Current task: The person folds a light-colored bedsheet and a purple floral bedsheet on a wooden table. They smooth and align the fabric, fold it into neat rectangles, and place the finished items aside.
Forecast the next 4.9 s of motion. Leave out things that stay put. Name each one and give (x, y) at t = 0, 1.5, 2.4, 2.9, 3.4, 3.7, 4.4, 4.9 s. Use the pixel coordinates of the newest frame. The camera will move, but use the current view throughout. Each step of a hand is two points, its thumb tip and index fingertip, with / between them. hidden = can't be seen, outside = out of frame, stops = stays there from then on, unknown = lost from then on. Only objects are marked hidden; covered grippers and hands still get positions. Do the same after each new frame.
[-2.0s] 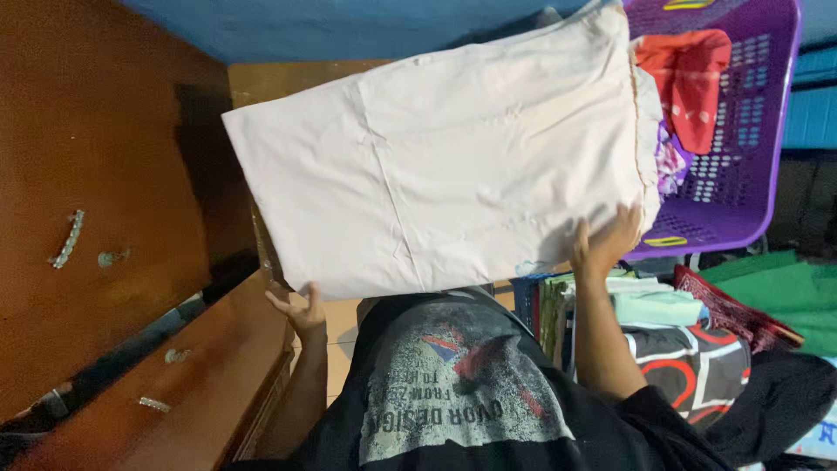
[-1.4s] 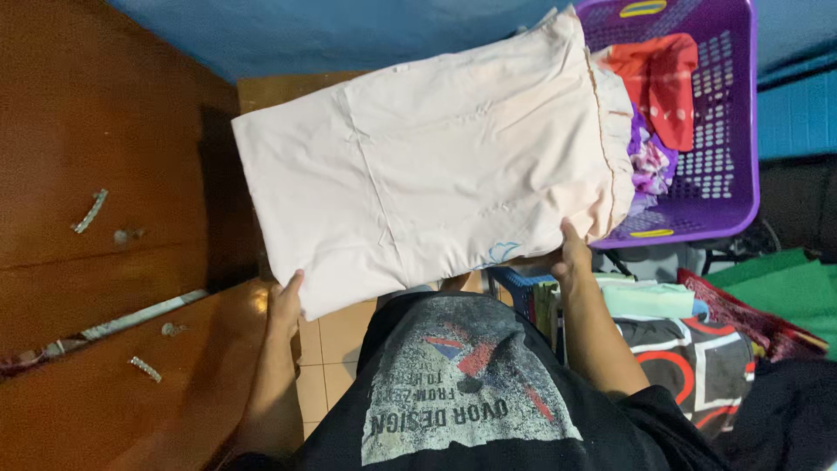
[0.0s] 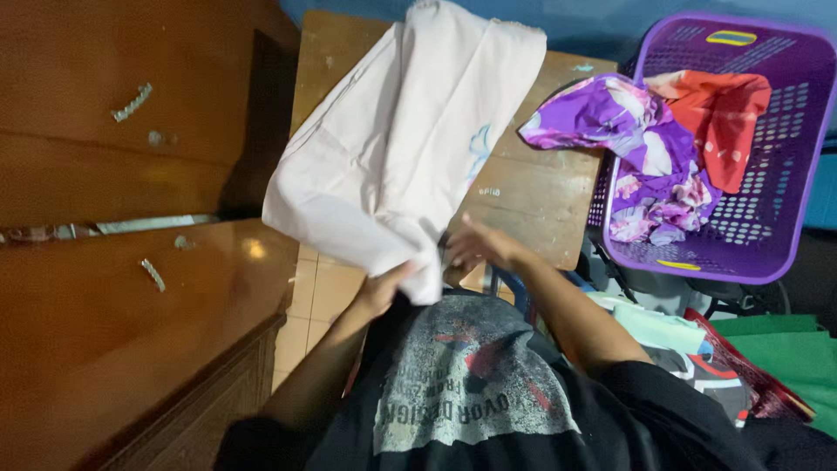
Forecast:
light pink bedsheet: (405, 144) outside (483, 130) (462, 188) (444, 208) (454, 189) (485, 164) (496, 124)
left hand: (406, 268)/(415, 260) outside (374, 189)/(365, 188) (359, 274)/(356, 272) (347, 320)/(348, 321) (343, 266)/(345, 261) (372, 188)/(379, 189) (384, 40)/(390, 49)
right hand: (474, 216)/(461, 236) outside (579, 226)/(575, 227) (537, 298)/(535, 298) (514, 344)/(515, 344) (544, 308)/(542, 301) (626, 235)/(626, 229) (667, 92)/(662, 90)

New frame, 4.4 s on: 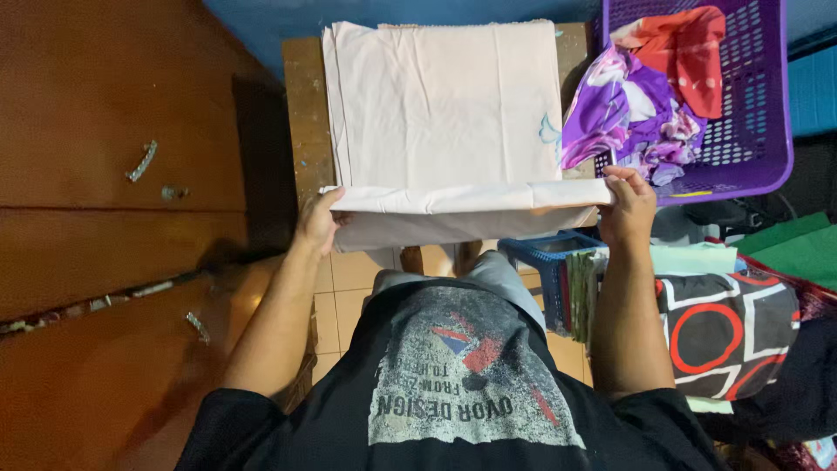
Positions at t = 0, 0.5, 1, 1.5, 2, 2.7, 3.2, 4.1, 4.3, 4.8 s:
light pink bedsheet: (447, 137) (450, 93) (442, 88) (447, 102) (457, 140) (456, 141) (438, 140) (441, 135) (445, 137) (448, 141)
left hand: (339, 188)/(349, 188) (315, 35)/(325, 43) (356, 152)/(320, 142) (350, 169)/(341, 174) (368, 242)/(359, 248) (370, 155)/(349, 119) (346, 129)/(337, 117) (373, 191)/(338, 163) (360, 226)/(331, 212) (357, 232)/(344, 235)
right hand: (611, 176)/(610, 170) (619, 17)/(613, 16) (549, 137)/(580, 121) (561, 155)/(564, 158) (558, 222)/(562, 227) (554, 128)/(559, 128) (548, 102)/(544, 99) (519, 192)/(550, 166) (547, 209)/(579, 198) (550, 218)/(566, 215)

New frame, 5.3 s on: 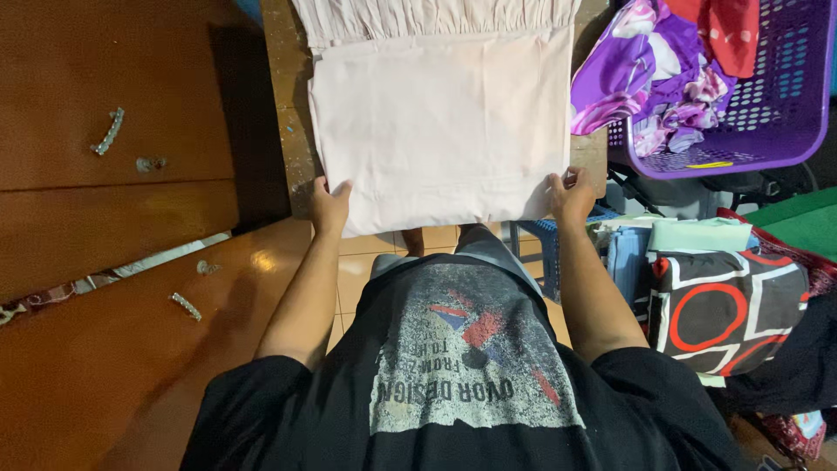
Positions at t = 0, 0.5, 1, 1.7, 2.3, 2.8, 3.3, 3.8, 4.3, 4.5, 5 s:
light pink bedsheet: (441, 118) (438, 116) (442, 115) (444, 97) (430, 55) (430, 72) (414, 72) (433, 127) (447, 142) (449, 140) (447, 133)
left hand: (349, 183)/(329, 178) (346, 188)/(324, 181) (353, 197)/(336, 197) (357, 219)/(349, 224) (318, 15)/outside outside outside (325, 126)/(309, 83) (348, 159)/(332, 144) (341, 169)/(340, 166) (354, 173)/(317, 158)
right hand: (553, 176)/(569, 172) (553, 170)/(562, 172) (556, 177)/(569, 186) (562, 193)/(570, 199) outside outside outside (579, 109)/(560, 94) (541, 152)/(561, 143) (564, 152)/(571, 138) (546, 164)/(562, 171)

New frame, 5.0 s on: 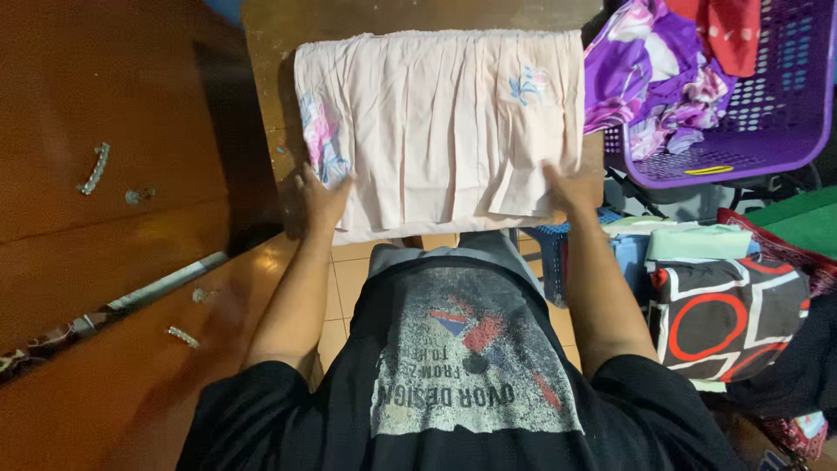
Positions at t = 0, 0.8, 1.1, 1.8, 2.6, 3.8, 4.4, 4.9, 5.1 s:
light pink bedsheet: (445, 133) (434, 125) (385, 116) (379, 133) (373, 133) (376, 129) (436, 57) (449, 76) (451, 72)
left hand: (345, 179)/(305, 163) (401, 152)/(372, 121) (340, 133)/(350, 128) (350, 187)/(314, 179) (395, 194)/(351, 157) (383, 175)/(336, 150) (450, 133)/(430, 112) (425, 183)/(424, 177) (439, 150)/(434, 112)
right hand: (551, 165)/(568, 172) (498, 153)/(506, 147) (372, 200)/(361, 153) (396, 213)/(385, 177) (391, 124)/(387, 71) (432, 164)/(445, 144) (453, 120)/(434, 63) (451, 187)/(445, 167) (447, 185)/(444, 143)

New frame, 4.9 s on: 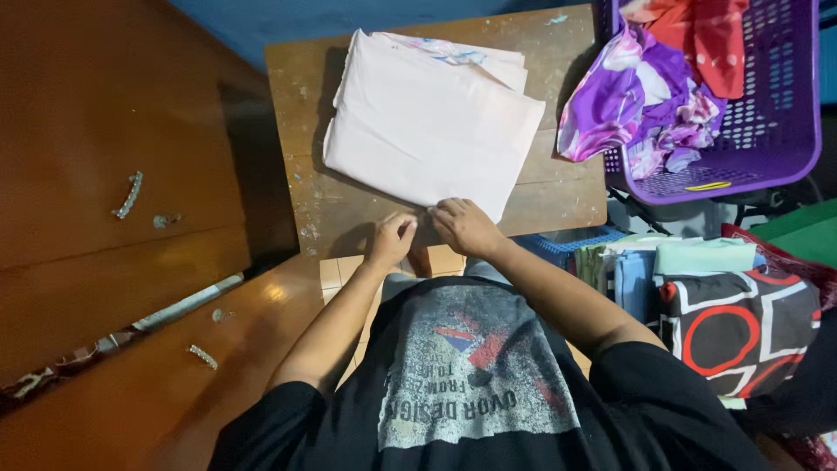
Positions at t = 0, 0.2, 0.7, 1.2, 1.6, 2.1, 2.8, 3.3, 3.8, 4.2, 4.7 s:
light pink bedsheet: (434, 126) (435, 122) (416, 102) (416, 120) (435, 112) (436, 104) (479, 173) (536, 264) (549, 186) (538, 190) (541, 199)
left hand: (414, 223)/(414, 217) (427, 193)/(421, 158) (388, 123)/(340, 84) (327, 116)/(310, 107) (374, 119)/(358, 81) (379, 107)/(341, 71) (409, 176)/(399, 183) (454, 189)/(449, 160) (478, 143)/(445, 132) (479, 173)/(444, 148) (464, 174)/(450, 161)
right hand: (438, 228)/(432, 208) (435, 225)/(431, 186) (464, 135)/(496, 96) (502, 81)/(504, 85) (451, 109)/(456, 74) (468, 81)/(503, 44) (556, 192)/(560, 201) (673, 285)/(638, 266) (616, 212)/(625, 216) (605, 232)/(605, 238) (605, 260)/(591, 262)

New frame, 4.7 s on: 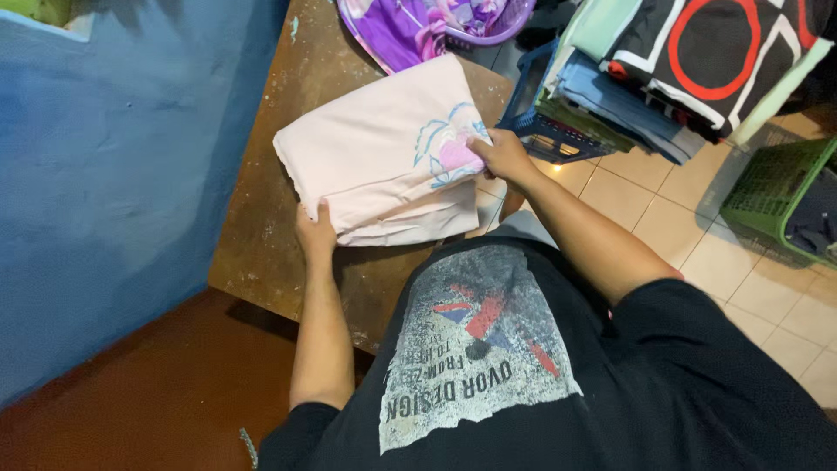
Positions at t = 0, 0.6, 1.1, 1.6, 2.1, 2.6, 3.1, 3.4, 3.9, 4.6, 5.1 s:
light pink bedsheet: (383, 154) (393, 169) (442, 155) outside (685, 23) (694, 42) (737, 35) (745, 29) (775, 1) (706, 22) (706, 22)
purple floral bedsheet: (418, 24) (418, 24) (418, 24) (418, 24) (418, 24) (418, 24) (418, 24) (418, 24) (418, 24) (418, 24) outside
left hand: (324, 200)/(312, 199) (345, 210)/(312, 216) (387, 188)/(384, 175) outside (613, 11)/(610, 6) (660, 6)/outside (758, 64)/outside (757, 64)/outside (628, 68)/outside (406, 184)/(374, 160) (371, 167)/(359, 161)
right hand: (467, 140)/(468, 149) (466, 175)/(476, 162) (537, 169)/(531, 147) outside (765, 93)/(772, 77) (780, 100)/(802, 92) (788, 15)/outside (793, 17)/outside (797, 21)/outside (518, 51)/(525, 29) outside

